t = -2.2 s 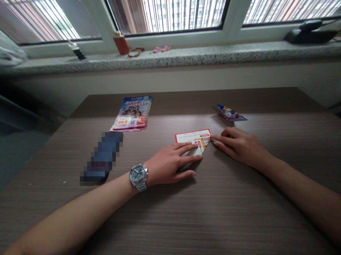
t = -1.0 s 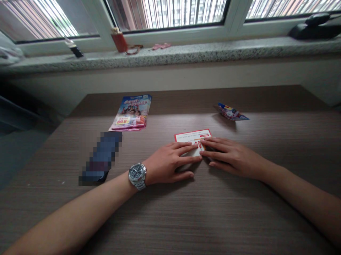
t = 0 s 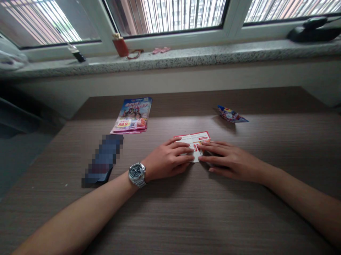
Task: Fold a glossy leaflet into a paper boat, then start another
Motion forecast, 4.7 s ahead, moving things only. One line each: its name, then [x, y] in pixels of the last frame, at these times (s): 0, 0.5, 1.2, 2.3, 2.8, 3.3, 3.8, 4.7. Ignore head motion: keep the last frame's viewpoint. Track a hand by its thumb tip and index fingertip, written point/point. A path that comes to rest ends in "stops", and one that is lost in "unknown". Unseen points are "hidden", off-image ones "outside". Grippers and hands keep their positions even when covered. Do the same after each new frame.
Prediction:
left hand: [188, 163]/[195, 161] [191, 153]/[194, 143] [191, 160]/[198, 154] [192, 165]/[198, 152] [193, 166]/[199, 151] [192, 167]/[200, 152] [193, 169]/[201, 155] unknown
right hand: [212, 168]/[199, 160] [211, 171]/[197, 162] [211, 169]/[197, 160] [212, 168]/[199, 157] [212, 168]/[199, 157] [212, 169]/[200, 157] [209, 162]/[199, 146] [209, 161]/[199, 148]

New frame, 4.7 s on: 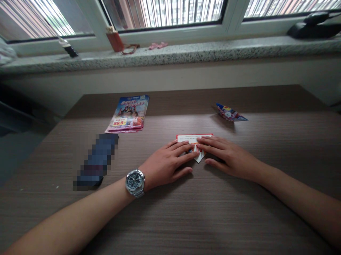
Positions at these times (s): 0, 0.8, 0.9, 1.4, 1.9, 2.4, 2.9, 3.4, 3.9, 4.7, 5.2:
partly folded red-bordered glossy leaflet: [196, 146] [197, 145] [197, 146] [196, 145] [197, 145] [196, 144] [196, 144] [200, 141] stops
right hand: [207, 161]/[196, 148] [207, 160]/[196, 146] [207, 161]/[196, 146] [207, 161]/[196, 144] [207, 161]/[197, 144] [207, 161]/[196, 145] [207, 160]/[195, 145] [209, 156]/[198, 142] [209, 156]/[199, 141] [210, 167]/[198, 149] [212, 169]/[199, 154]

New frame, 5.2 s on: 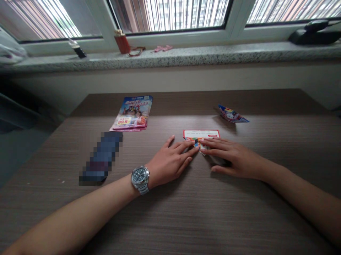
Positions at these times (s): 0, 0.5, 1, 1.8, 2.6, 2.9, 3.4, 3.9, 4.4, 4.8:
partly folded red-bordered glossy leaflet: [202, 140] [202, 140] [202, 140] [198, 145] stops
left hand: [191, 159]/[200, 148] [186, 150]/[191, 140] [182, 145]/[185, 136] [194, 166]/[202, 152] [196, 167]/[202, 155] [196, 165]/[203, 155] [189, 147]/[189, 133] [189, 148]/[188, 138] [189, 148]/[187, 138] [189, 148]/[189, 135]
right hand: [213, 168]/[201, 153] [212, 168]/[200, 153] [212, 168]/[200, 152] [212, 168]/[200, 158] [209, 146]/[205, 136] [208, 148]/[205, 135] [208, 148]/[204, 134] [207, 147]/[204, 136] stops

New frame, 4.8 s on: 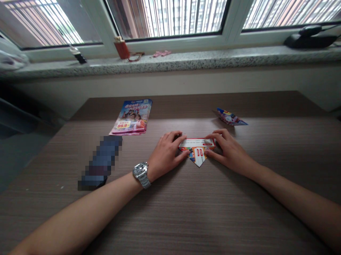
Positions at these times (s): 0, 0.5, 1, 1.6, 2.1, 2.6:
left hand: [188, 152]/[189, 138] [188, 152]/[189, 139] [188, 152]/[189, 138] [189, 152]/[189, 139] [188, 153]/[189, 148] [190, 153]/[193, 149]
right hand: [206, 151]/[205, 140] [206, 151]/[205, 141] [207, 151]/[202, 134] [207, 152]/[203, 144] [206, 153]/[200, 143] [206, 158]/[198, 151]

